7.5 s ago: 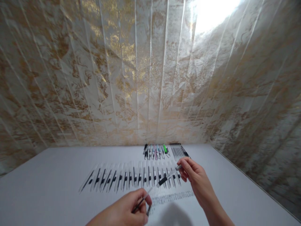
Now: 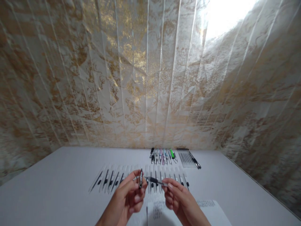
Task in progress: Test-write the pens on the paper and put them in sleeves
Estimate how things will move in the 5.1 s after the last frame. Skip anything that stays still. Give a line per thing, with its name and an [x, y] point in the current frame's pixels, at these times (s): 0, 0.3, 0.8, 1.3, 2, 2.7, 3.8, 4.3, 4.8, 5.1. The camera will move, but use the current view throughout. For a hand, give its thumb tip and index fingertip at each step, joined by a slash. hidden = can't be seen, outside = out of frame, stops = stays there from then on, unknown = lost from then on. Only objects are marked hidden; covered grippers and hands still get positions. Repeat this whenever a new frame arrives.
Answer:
clear pen cap with black clip: [141, 179] [134, 172] [130, 178] [134, 185] [131, 181] [123, 181] [127, 190] [126, 185] [114, 190] [118, 187]
left hand: [142, 182]/[143, 174] [140, 177]/[139, 170] [144, 175]/[144, 176] [145, 182]/[149, 180] [134, 171]/[141, 166] [127, 167]/[127, 177] [137, 172]/[146, 173] [129, 170]/[138, 166] [114, 172]/[119, 170] [120, 174]/[122, 175]
right hand: [168, 183]/[163, 181] [169, 181]/[163, 180] [173, 178]/[167, 178] [173, 180]/[168, 180] [168, 183]/[162, 181] [165, 185]/[161, 183] [165, 186]/[160, 184] [165, 186]/[160, 184] [164, 187]/[160, 185] [163, 187]/[158, 186]

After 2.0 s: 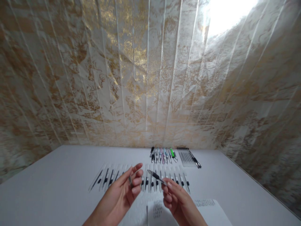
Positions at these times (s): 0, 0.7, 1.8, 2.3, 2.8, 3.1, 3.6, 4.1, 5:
clear pen with black grip: [159, 179] [156, 182] [157, 183] [157, 183] [155, 184] [154, 186] [165, 175] [172, 171] [169, 174]
clear pen cap with black clip: [131, 180] [123, 180] [127, 189] [126, 185] [114, 189] [118, 187] [135, 178] [137, 174] [132, 169]
left hand: [134, 170]/[141, 166] [127, 167]/[127, 176] [137, 171]/[146, 172] [130, 169]/[138, 165] [114, 171]/[119, 169] [120, 173]/[122, 174] [135, 171]/[131, 172] [142, 175]/[142, 173] [136, 171]/[134, 165]
right hand: [168, 183]/[162, 180] [166, 184]/[161, 183] [166, 185]/[161, 183] [166, 185]/[161, 183] [165, 186]/[160, 184] [163, 187]/[158, 186] [173, 179]/[168, 177] [179, 175]/[174, 173] [177, 177]/[172, 174]

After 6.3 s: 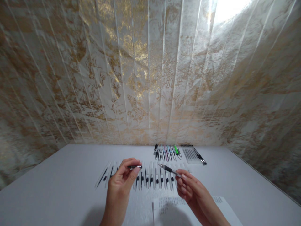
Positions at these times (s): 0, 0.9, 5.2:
clear pen with black grip: [172, 171] [162, 179] [191, 220]
clear pen cap with black clip: [135, 167] [144, 174] hidden
left hand: [139, 166]/[138, 163] [150, 175]/[148, 172] unknown
right hand: [182, 175]/[176, 172] [177, 177]/[172, 183] [171, 214]/[174, 222]

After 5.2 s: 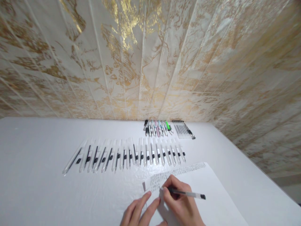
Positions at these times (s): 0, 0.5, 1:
clear pen with black grip: [185, 193] [185, 194] [205, 196]
right hand: [163, 190]/[166, 197] [163, 190]/[166, 197] [178, 187]/[176, 183]

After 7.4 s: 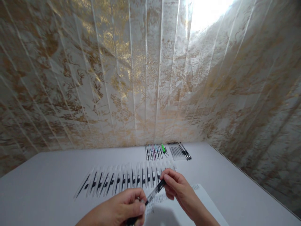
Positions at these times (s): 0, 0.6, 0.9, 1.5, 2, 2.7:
black pen: [153, 195] [148, 175] [146, 177] [147, 189] [148, 187] [148, 190]
left hand: [149, 207]/[143, 209] [141, 180]/[140, 184] [136, 181]/[137, 183] [141, 199]/[145, 188] [141, 195]/[145, 186] [143, 195]/[145, 191]
right hand: [164, 174]/[162, 179] [167, 168]/[164, 171] [168, 168]/[164, 171] [158, 188]/[156, 186] [159, 189]/[157, 182] [159, 190]/[165, 203]

